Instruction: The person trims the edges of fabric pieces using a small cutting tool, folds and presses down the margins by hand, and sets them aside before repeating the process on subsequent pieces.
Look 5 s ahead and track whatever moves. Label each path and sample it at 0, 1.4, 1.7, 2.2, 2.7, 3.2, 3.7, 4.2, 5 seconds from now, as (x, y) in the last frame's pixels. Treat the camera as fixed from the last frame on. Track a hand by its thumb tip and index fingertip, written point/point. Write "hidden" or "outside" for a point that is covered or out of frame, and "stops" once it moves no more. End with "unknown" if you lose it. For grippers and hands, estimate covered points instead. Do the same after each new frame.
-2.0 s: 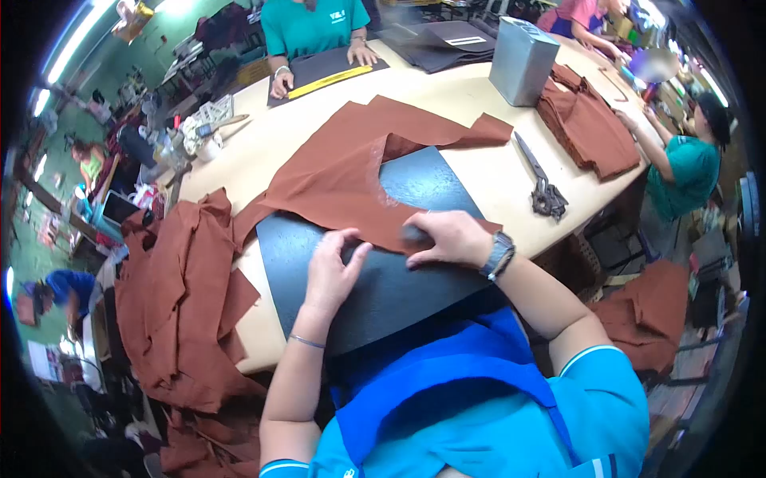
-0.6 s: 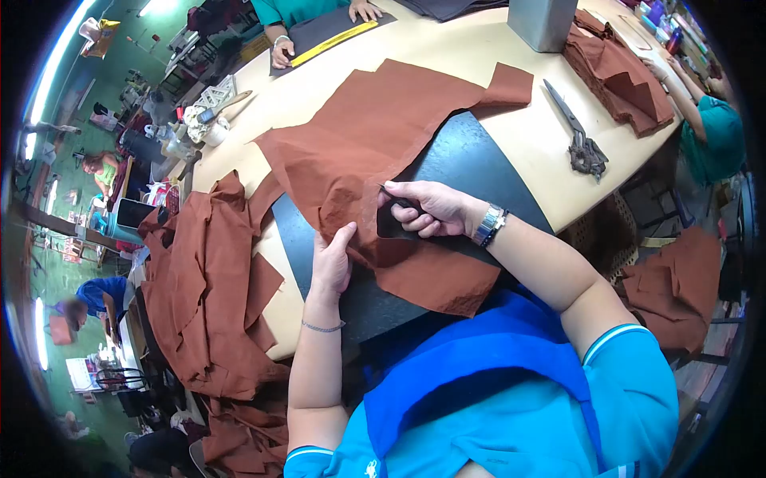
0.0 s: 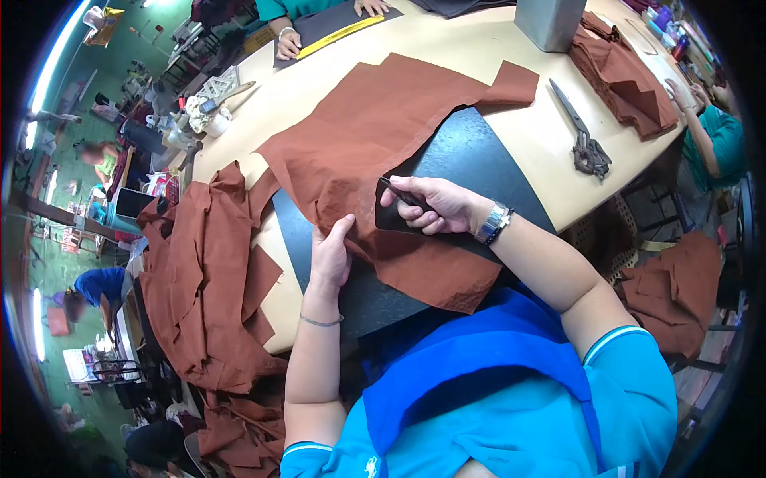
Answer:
rust-brown fabric piece: (359, 146) (354, 169) (339, 161) (324, 165) (317, 169) (313, 172) (312, 173) (319, 162) (352, 193)
small dark thread snips: (403, 195) (459, 189) (486, 154) (445, 167) (437, 158) (438, 161) (434, 163) (456, 169) (556, 140)
left hand: (348, 216)/(338, 194) (324, 271)/(295, 245) (332, 223)/(321, 196) (389, 172)/(386, 171) (386, 169)/(384, 169) (384, 168)/(382, 168) (384, 170)/(382, 169) (375, 177)/(375, 170) (369, 228)/(337, 181)
right hand: (393, 178)/(388, 204) (443, 163)/(431, 187) (488, 133)/(468, 151) (442, 148)/(429, 168) (435, 138)/(423, 156) (433, 142)/(424, 160) (432, 143)/(422, 160) (446, 145)/(436, 162) (458, 245)/(463, 193)

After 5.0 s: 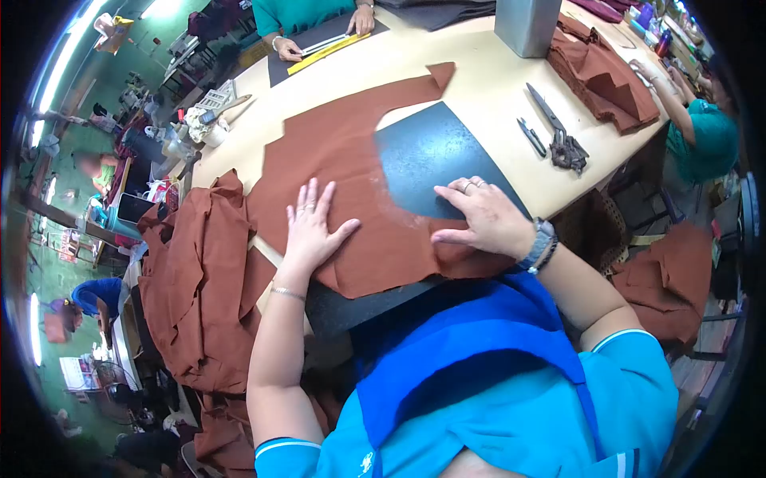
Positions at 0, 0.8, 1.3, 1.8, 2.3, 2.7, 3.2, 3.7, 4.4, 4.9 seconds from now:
rust-brown fabric piece: (341, 191) (335, 228) (382, 257) (385, 255) (383, 256) (380, 256) (368, 250) (367, 252) (431, 223) (440, 229)
left hand: (357, 226)/(328, 184) (429, 233)/(407, 220) (415, 220)/(410, 209) (391, 215)/(403, 213) (386, 218)/(406, 217) (385, 218)/(407, 217) (372, 207)/(388, 205) (372, 203)/(388, 202) (391, 278)/(380, 225) (409, 210)/(389, 187)
right hand: (439, 236)/(443, 189) (474, 150)/(462, 140) (445, 214)/(441, 210) (454, 216)/(451, 215) (447, 230)/(436, 215) (438, 236)/(425, 217) (435, 235)/(419, 215) (435, 230)/(413, 215) (466, 101)/(456, 84) (430, 174)/(416, 158)

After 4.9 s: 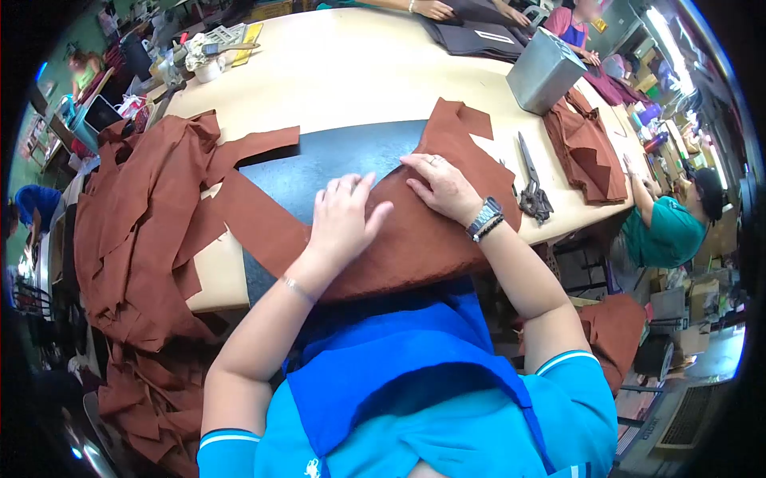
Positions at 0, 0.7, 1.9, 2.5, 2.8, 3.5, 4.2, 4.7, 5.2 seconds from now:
rust-brown fabric piece: (409, 233) (394, 245) (370, 258) (357, 257) (347, 259) (352, 246) (105, 375) (110, 433) (145, 410)
left hand: (385, 206)/(372, 179) (368, 206)/(371, 197) (326, 236)/(326, 232) (294, 241)/(302, 237) (293, 239)/(297, 239) (307, 292)/(282, 278) unknown
right hand: (413, 180)/(405, 161) (396, 222)/(390, 175) (360, 258)/(353, 222) (352, 279)/(336, 232) (342, 287)/(324, 233) (361, 258)/(362, 205) (382, 185)/(380, 159) (286, 308)/(260, 304) outside

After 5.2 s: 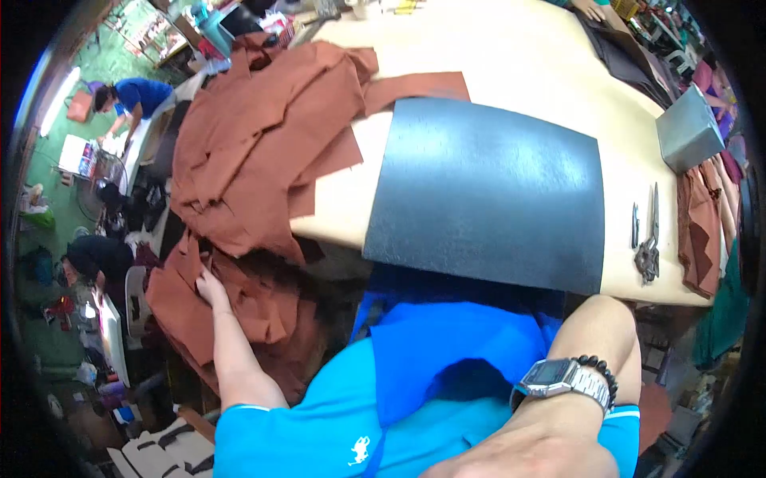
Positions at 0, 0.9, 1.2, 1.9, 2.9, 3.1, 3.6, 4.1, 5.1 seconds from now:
rust-brown fabric piece: (275, 137) (265, 123) (271, 118) (487, 165) (470, 226) (421, 196) (539, 167) (499, 104) (492, 95)
small dark thread snips: (634, 226) (634, 226) (634, 226) (634, 226) (634, 226) (634, 226) (634, 226) (634, 226) (528, 206)
left hand: (199, 262)/(198, 261) (304, 99)/(288, 89) (304, 79)/(298, 81) (467, 214)/(479, 202) (226, 124)/(233, 107) outside (518, 217)/(516, 172) (461, 143)/(462, 107) (486, 172)/(471, 146)

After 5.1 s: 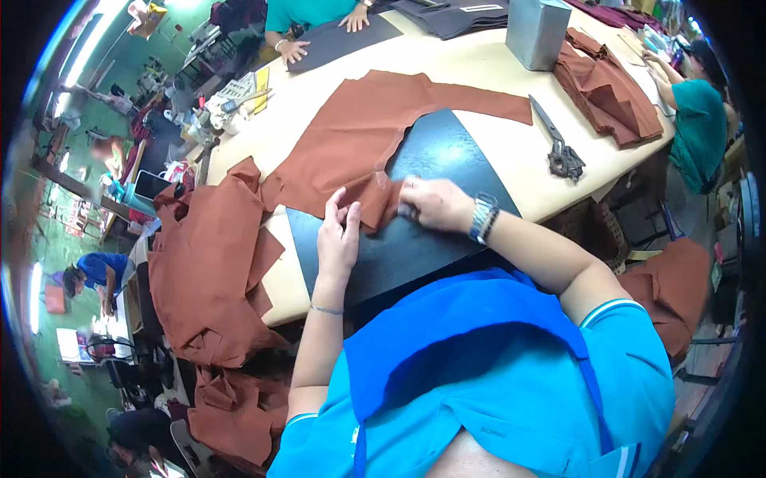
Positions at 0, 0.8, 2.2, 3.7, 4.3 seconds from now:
rust-brown fabric piece: (347, 137) (344, 149) (340, 160) (342, 158) (336, 184)
small dark thread snips: (407, 206) (399, 214) (413, 206) (394, 202) (470, 192)
left hand: (356, 205)/(341, 192) (366, 205)/(377, 207) (341, 218)/(340, 206) (341, 218)/(340, 204) (311, 273)/(290, 248)
right hand: (401, 212)/(408, 205) (387, 234)/(393, 200) (392, 176)/(387, 191) (375, 190)/(377, 210) (449, 163)/(440, 181)

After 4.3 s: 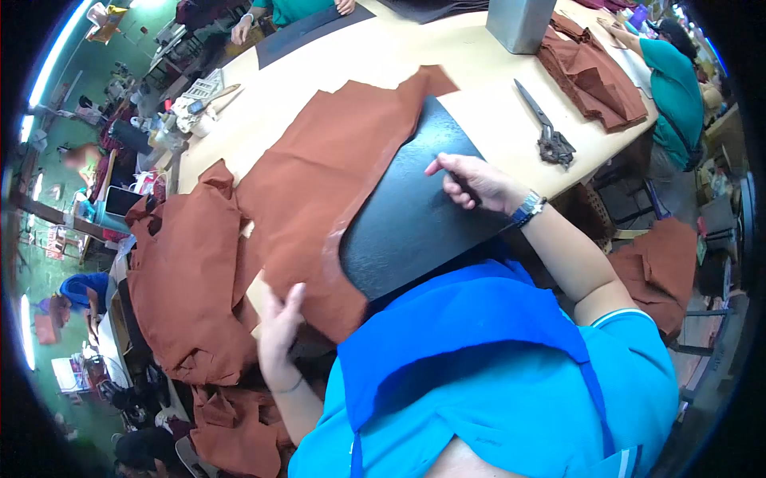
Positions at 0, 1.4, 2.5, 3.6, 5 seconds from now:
rust-brown fabric piece: (317, 185) (301, 184) (298, 186) (294, 178) (345, 220)
small dark thread snips: (464, 186) (410, 159) (403, 161) (489, 127) (537, 133)
left hand: (298, 285)/(273, 259) (367, 162)/(364, 163) (367, 163)/(363, 164) (365, 165)/(366, 159) (419, 204)/(400, 186)
right hand: (441, 156)/(431, 175) (405, 138)/(396, 155) (399, 141)/(391, 161) (478, 111)/(475, 123) (504, 93)/(491, 71)

